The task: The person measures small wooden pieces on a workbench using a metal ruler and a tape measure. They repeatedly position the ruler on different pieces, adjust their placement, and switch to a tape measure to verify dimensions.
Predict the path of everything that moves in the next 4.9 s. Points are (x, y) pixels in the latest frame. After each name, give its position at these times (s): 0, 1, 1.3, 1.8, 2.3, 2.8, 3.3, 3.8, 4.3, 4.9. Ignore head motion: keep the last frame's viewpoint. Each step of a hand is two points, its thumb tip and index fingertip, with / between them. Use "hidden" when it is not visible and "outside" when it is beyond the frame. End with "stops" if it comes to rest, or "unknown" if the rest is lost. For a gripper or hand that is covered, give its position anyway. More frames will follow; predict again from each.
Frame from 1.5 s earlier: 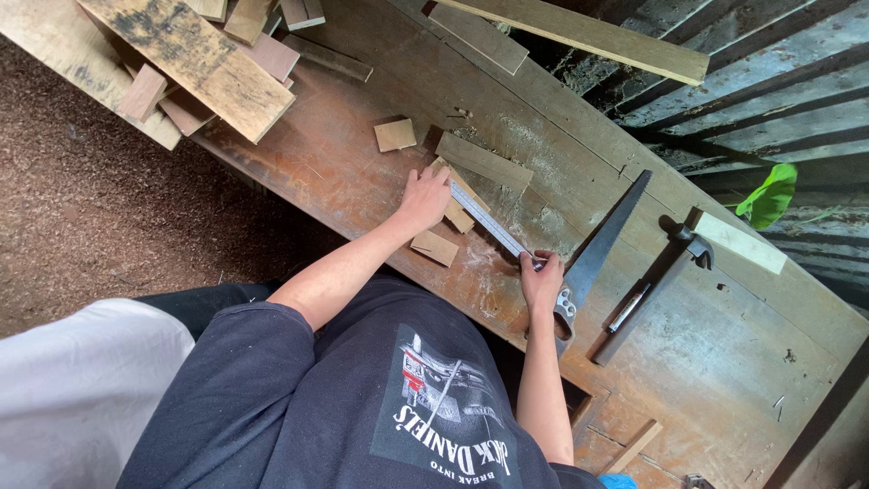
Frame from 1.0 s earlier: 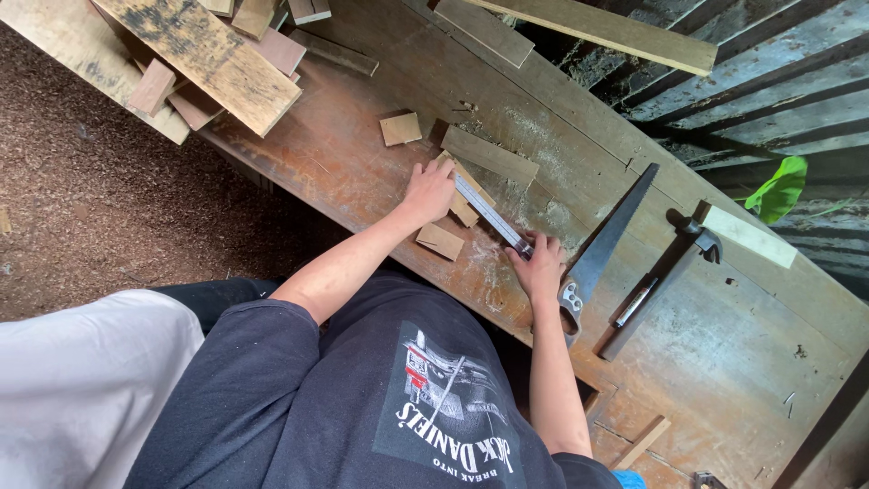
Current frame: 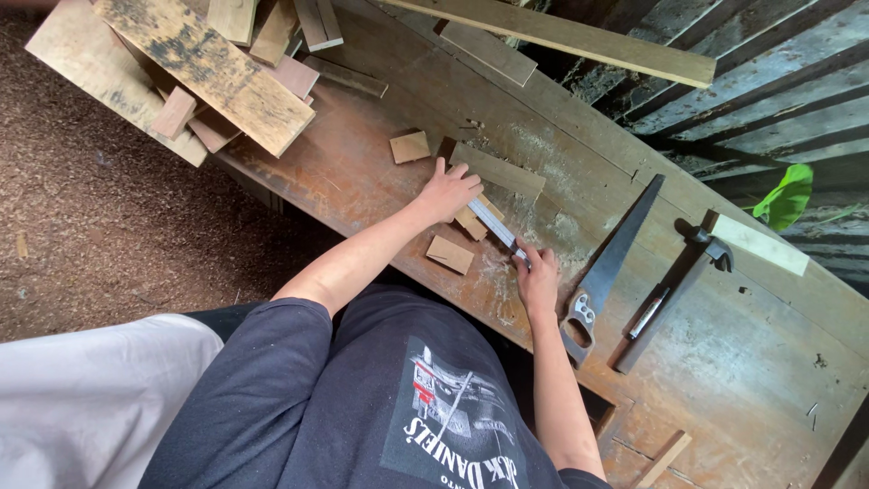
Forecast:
metal ruler: (494, 225) (493, 223) (493, 222) (494, 223) (497, 224) (497, 224) (496, 225) (486, 226) (509, 236) (498, 244)
small rectangular wooden block: (470, 223) (470, 223) (470, 223) (470, 223) (463, 220) (464, 220) (461, 222) (443, 225) (406, 183) (379, 190)
left hand: (454, 203)/(475, 191) (446, 221)/(475, 191) (444, 220)/(475, 188) (457, 226)/(475, 187) (462, 206)/(468, 197) (461, 205)/(465, 197) (454, 223)/(463, 197) (431, 241)/(443, 192) (409, 203)/(394, 184) (364, 217)/(376, 171)
right hand: (516, 260)/(520, 243) (525, 268)/(522, 240) (530, 270)/(524, 242) (531, 270)/(526, 243) (536, 271)/(529, 241) (538, 273)/(527, 241) (542, 271)/(530, 239) (533, 263)/(521, 238) (522, 292)/(531, 268) (505, 298)/(522, 278)

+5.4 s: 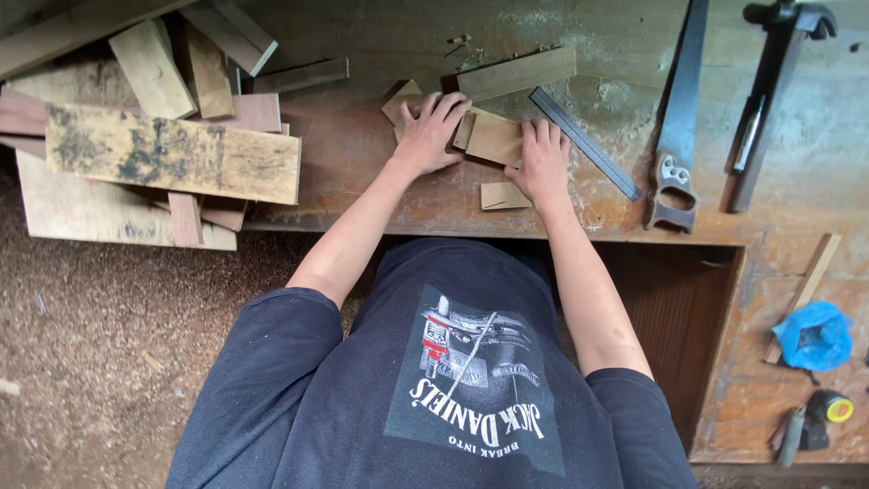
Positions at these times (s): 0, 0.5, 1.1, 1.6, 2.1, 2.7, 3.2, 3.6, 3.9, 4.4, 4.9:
hand saw: (680, 109) (680, 109) (680, 109) (680, 109) (702, 122) (755, 144) (857, 146) (814, 145) (816, 142) (657, 159) (547, 163)
short tan wooden board: (496, 139) (523, 159) (544, 159) (543, 164) (553, 166) (571, 178) (559, 167) (578, 137) (562, 108) (464, 137) (473, 146)
wide yellowish wooden board: (466, 130) (496, 140) (480, 141) (473, 136) (489, 152) stops
left hand: (457, 164)/(467, 105) (468, 179)/(486, 125) (459, 185)/(444, 139) (452, 158)/(460, 162) (469, 194)/(450, 146) (546, 165)/(583, 150) (538, 184)/(560, 142) (564, 144)/(574, 131) (551, 109)/(553, 88) (475, 177)/(444, 116) (453, 179)/(465, 118)
right hand: (508, 172)/(525, 118) (533, 190)/(551, 145) (534, 191)/(572, 163) (533, 197)/(573, 160) (630, 220)/(677, 200) (665, 238)/(668, 220) (671, 238)/(694, 225) (722, 221)/(705, 233) (709, 218)/(696, 231) (595, 229)/(599, 231) (553, 223)/(560, 231)

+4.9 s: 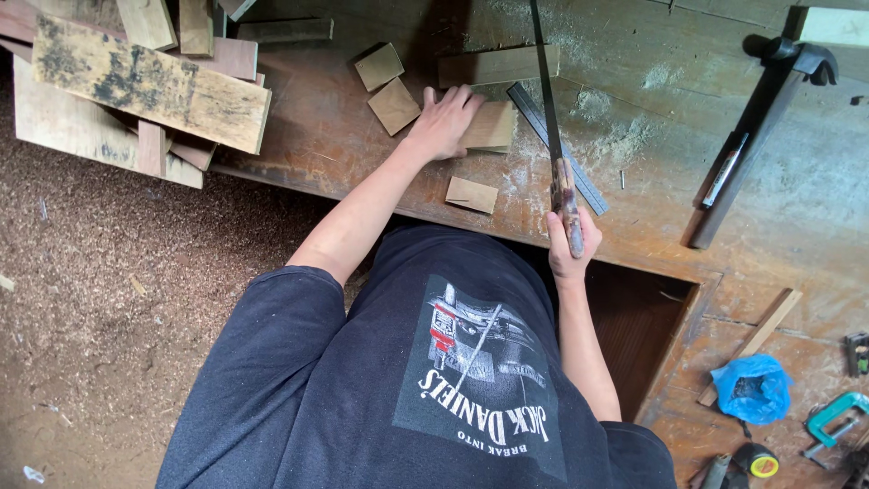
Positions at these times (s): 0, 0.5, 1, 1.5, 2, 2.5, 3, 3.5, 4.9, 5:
hand saw: (553, 129) (497, 124) (473, 130) (482, 129) (493, 121) (499, 122) (518, 116) (527, 115) (491, 76) (484, 74)
long narrow wooden strip: (497, 65) (497, 65) (497, 65) (484, 47) (432, 9) (436, 20) stops
short tan wooden board: (483, 125) (487, 115) (495, 112) (479, 108) (479, 108) (494, 103) (497, 95) (510, 95) (391, 74) (388, 80)
left hand: (459, 156)/(480, 94) (470, 143)/(482, 84) (479, 142)/(485, 85) (448, 79)/(448, 29) (428, 77)/(401, 30) (483, 132)/(487, 79) (477, 113)/(495, 68) (491, 118)/(507, 71) (391, 69)/(387, 51) (388, 80)/(380, 57)
right hand: (552, 214)/(558, 222) (505, 220)/(507, 227) (487, 220)/(489, 225) (485, 218)/(491, 225) (494, 214)/(497, 222) (491, 214)/(499, 224) (492, 216)/(501, 227) (487, 213)/(496, 227) (544, 174)/(537, 191) (543, 169)/(536, 188)

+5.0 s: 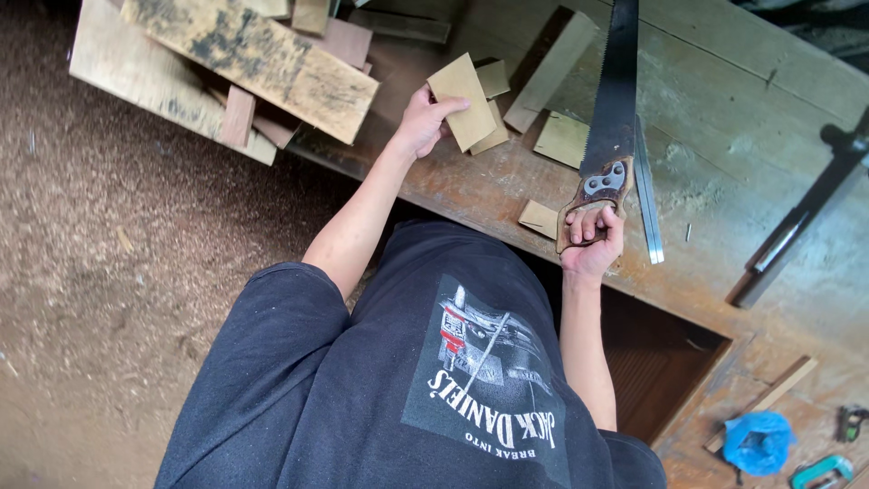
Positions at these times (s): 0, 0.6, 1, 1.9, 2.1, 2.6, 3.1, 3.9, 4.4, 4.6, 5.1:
hand saw: (614, 122) (614, 115) (627, 117) (618, 117) (608, 134) (606, 127) (661, 136) (657, 162) (664, 159) stops
short tan wooden board: (462, 102) (440, 130) (468, 114) (499, 123) (498, 127) (474, 130) (486, 121) (530, 121) stops
wide yellowish wooden board: (565, 141) (565, 141) (565, 141) (565, 141) (565, 141) (565, 141) (565, 141) (664, 115) (659, 127) (656, 125) (645, 119)
left hand: (466, 102)/(457, 79) (421, 93)/(433, 98) (451, 113)/(446, 94) (485, 127)/(477, 110) (477, 134)/(470, 93) (454, 160)/(457, 109) (493, 148)/(487, 82) (556, 95)/(559, 110) (552, 151)/(569, 102) (548, 155)/(573, 101) (525, 146)/(542, 97)
right hand: (611, 209)/(601, 226) (626, 203)/(620, 224) (637, 204)/(630, 221) (594, 210)/(600, 223) (582, 221)/(595, 222) (606, 232)/(612, 215) (626, 233)/(639, 219) (606, 264)/(615, 241) (618, 259)/(625, 236) (619, 257)/(625, 234) (620, 244)/(631, 232)

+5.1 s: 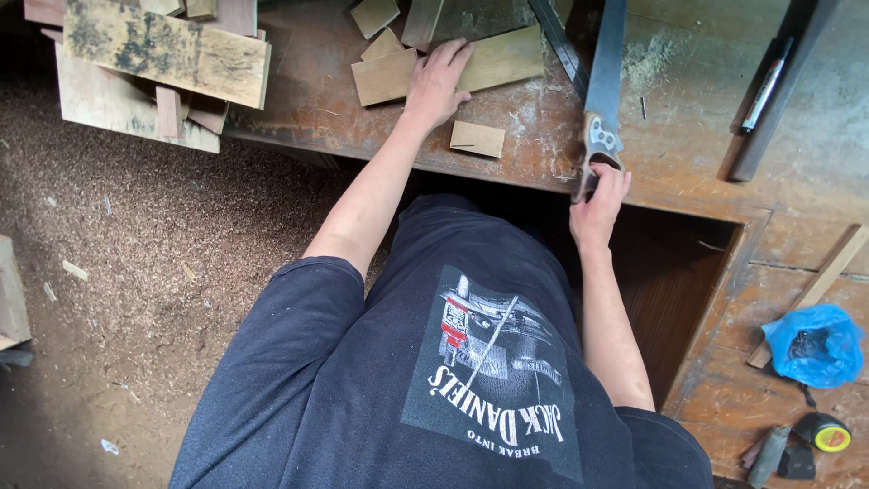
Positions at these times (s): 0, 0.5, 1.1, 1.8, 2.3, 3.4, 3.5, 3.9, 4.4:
metal ruler: (569, 61) (569, 61) (569, 61) (569, 61) (606, 75) (574, 127) (567, 124) (557, 106) (544, 75)
hand saw: (606, 75) (501, 114) (534, 94) (679, 70) (708, 52) stops
wide yellowish wooden board: (498, 60) (494, 59) (496, 66) (512, 89) (528, 92) (518, 94) (514, 92) (514, 81) outside
left hand: (467, 100)/(469, 42) (460, 93)/(469, 43) (484, 104)/(490, 41) (481, 122)/(498, 66) (490, 120)/(505, 64) (486, 100)/(494, 61) (478, 97)/(483, 70) (478, 89)/(472, 80) (401, 8)/(389, 4)
right hand: (586, 181)/(592, 167) (544, 204)/(544, 199) (536, 217)/(548, 202) (630, 199)/(649, 174) (617, 152)/(651, 135) (586, 180)/(591, 190) (577, 178)/(584, 185) (578, 167)/(583, 172) (587, 164)/(590, 171)

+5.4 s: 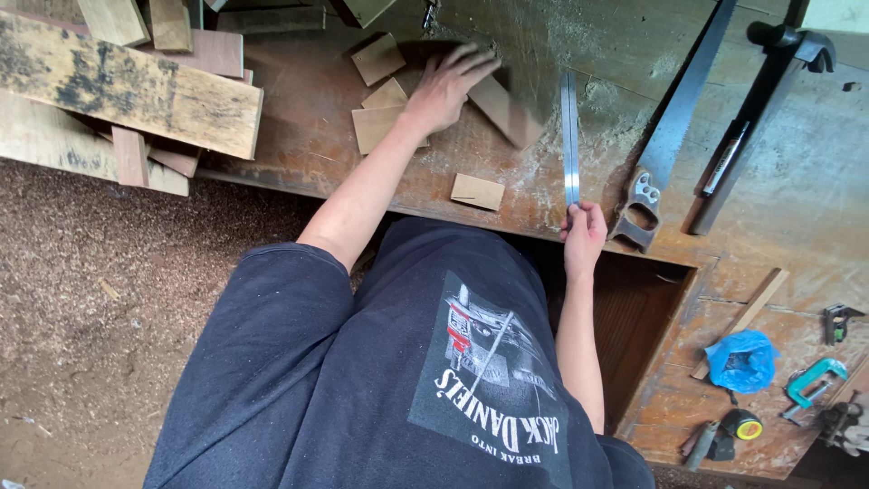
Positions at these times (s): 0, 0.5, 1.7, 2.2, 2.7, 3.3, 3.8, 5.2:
metal ruler: (570, 140) (521, 126) (522, 131) (524, 137) (532, 133) stops
long narrow wooden strip: (494, 101) (526, 109) (518, 132) (524, 124) (522, 132) (516, 134) stops
left hand: (453, 86)/(501, 58) (468, 105)/(480, 65) (479, 111)/(473, 96) (482, 116)/(475, 98) (482, 114)/(477, 98) (477, 99)/(478, 89) (473, 88)/(483, 88) (477, 86)/(482, 91)
right hand: (575, 206)/(572, 208) (565, 154)/(579, 153) (580, 166)/(573, 138) (559, 172)/(583, 139) (574, 170)/(582, 140) (572, 172)/(574, 143) (568, 174)/(569, 142) (568, 164)/(574, 148)

